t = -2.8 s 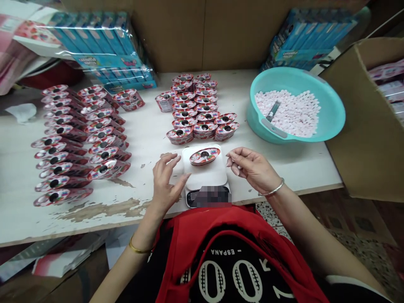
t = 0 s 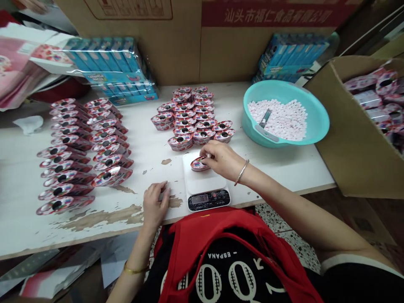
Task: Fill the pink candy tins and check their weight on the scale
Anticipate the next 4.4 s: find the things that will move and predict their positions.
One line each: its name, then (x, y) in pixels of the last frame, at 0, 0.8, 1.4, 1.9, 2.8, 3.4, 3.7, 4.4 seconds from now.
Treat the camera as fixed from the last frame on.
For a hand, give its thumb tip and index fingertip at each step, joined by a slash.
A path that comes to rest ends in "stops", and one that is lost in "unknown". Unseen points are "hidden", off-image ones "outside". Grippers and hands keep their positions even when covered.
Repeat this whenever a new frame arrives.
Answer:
right hand: (203, 157)/(202, 158) (247, 117)/(248, 111) (248, 115)/(251, 112) (206, 157)/(200, 158) (205, 157)/(205, 159) (201, 159)/(200, 158) (209, 149)/(204, 151) (204, 154)/(196, 153)

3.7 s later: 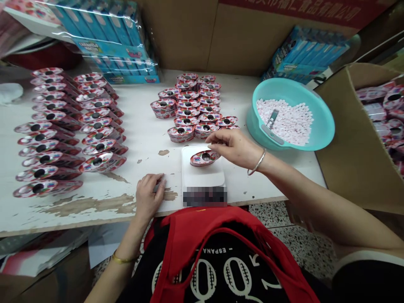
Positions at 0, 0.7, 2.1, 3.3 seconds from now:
right hand: (211, 145)/(206, 147) (206, 150)/(197, 148) (235, 140)/(238, 145) unknown

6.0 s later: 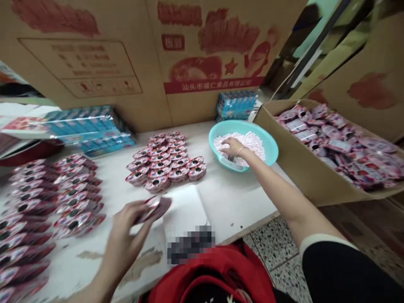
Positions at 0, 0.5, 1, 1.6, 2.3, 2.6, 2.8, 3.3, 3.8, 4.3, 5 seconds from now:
pink oval candy tin: (138, 177) (138, 177) (138, 177) (138, 177) (138, 177) (138, 177) (138, 177) (138, 177) (138, 177) (138, 177) (136, 190)
pink oval candy tin: (151, 210) (181, 207) (181, 207) (181, 207) (181, 207) (181, 207) (181, 207) (181, 207) (181, 207) (181, 205) (156, 187)
left hand: (149, 220)/(146, 212) (165, 218)/(155, 197) (149, 250)/(144, 237) (148, 251)/(146, 238) (148, 250)/(146, 239) (148, 250)/(147, 239) (148, 250)/(146, 239) (149, 250)/(147, 240) (148, 247)/(147, 238) (176, 215)/(172, 200) (129, 199)/(125, 189)
right hand: (224, 147)/(222, 145) (230, 153)/(228, 152) unknown

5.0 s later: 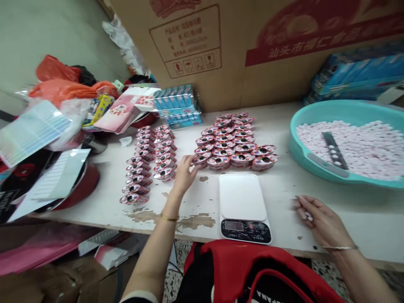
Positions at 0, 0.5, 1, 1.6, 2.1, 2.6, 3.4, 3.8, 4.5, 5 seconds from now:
pink oval candy tin: (165, 174) (169, 176) (242, 188) stops
left hand: (197, 165)/(195, 156) (174, 181)/(173, 179) (244, 196)/(241, 176) (206, 208)/(205, 200) (205, 207)/(204, 199) (205, 205)/(204, 198) (205, 206)/(204, 199) (204, 207)/(204, 199) (205, 206)/(205, 199) (242, 204)/(233, 180)
right hand: (296, 197)/(297, 200) (298, 198)/(302, 197) (285, 199)/(283, 195) (257, 192)/(257, 190) (246, 181)/(239, 179) unknown

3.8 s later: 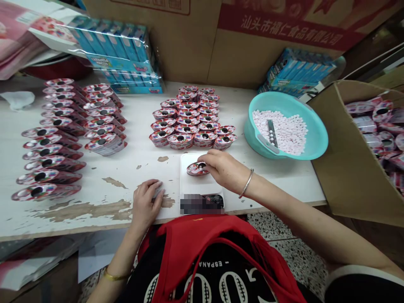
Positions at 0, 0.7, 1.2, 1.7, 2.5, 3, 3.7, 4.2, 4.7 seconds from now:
pink oval candy tin: (198, 169) (198, 169) (198, 169) (156, 153) (155, 145) stops
pink oval candy tin: (106, 144) (106, 144) (106, 144) (106, 144) (170, 155) (201, 167) stops
left hand: (162, 190)/(162, 183) (163, 190)/(163, 183) (202, 183)/(195, 159) (155, 156)/(155, 144) (171, 162)/(166, 150) (191, 172)/(185, 152) (164, 194)/(163, 186) stops
right hand: (206, 164)/(197, 165) (229, 156)/(231, 156) (222, 148)/(224, 155) (242, 157)/(242, 166) (285, 131)/(285, 133) (277, 140)/(284, 141) (271, 128)/(275, 127) (203, 162)/(201, 167) (205, 164)/(199, 166)

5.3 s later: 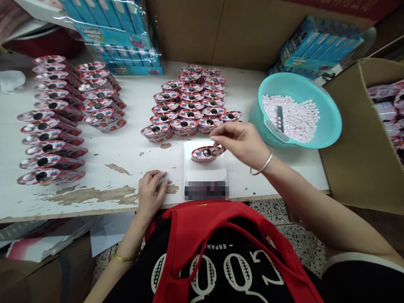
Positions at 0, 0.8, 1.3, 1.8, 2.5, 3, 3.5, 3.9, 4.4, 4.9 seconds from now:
left hand: (166, 179)/(166, 173) (166, 179)/(166, 173) (187, 174)/(186, 156) (208, 165)/(207, 145) (184, 170)/(183, 157) (169, 179)/(167, 170) (170, 181)/(169, 173) stops
right hand: (214, 136)/(213, 139) (208, 147)/(199, 149) (244, 153)/(240, 151) (237, 169)/(235, 173) (206, 149)/(200, 125) (296, 127)/(298, 125) (295, 119)/(297, 122) (217, 146)/(211, 147) (232, 135)/(228, 132) (241, 151)/(240, 147)

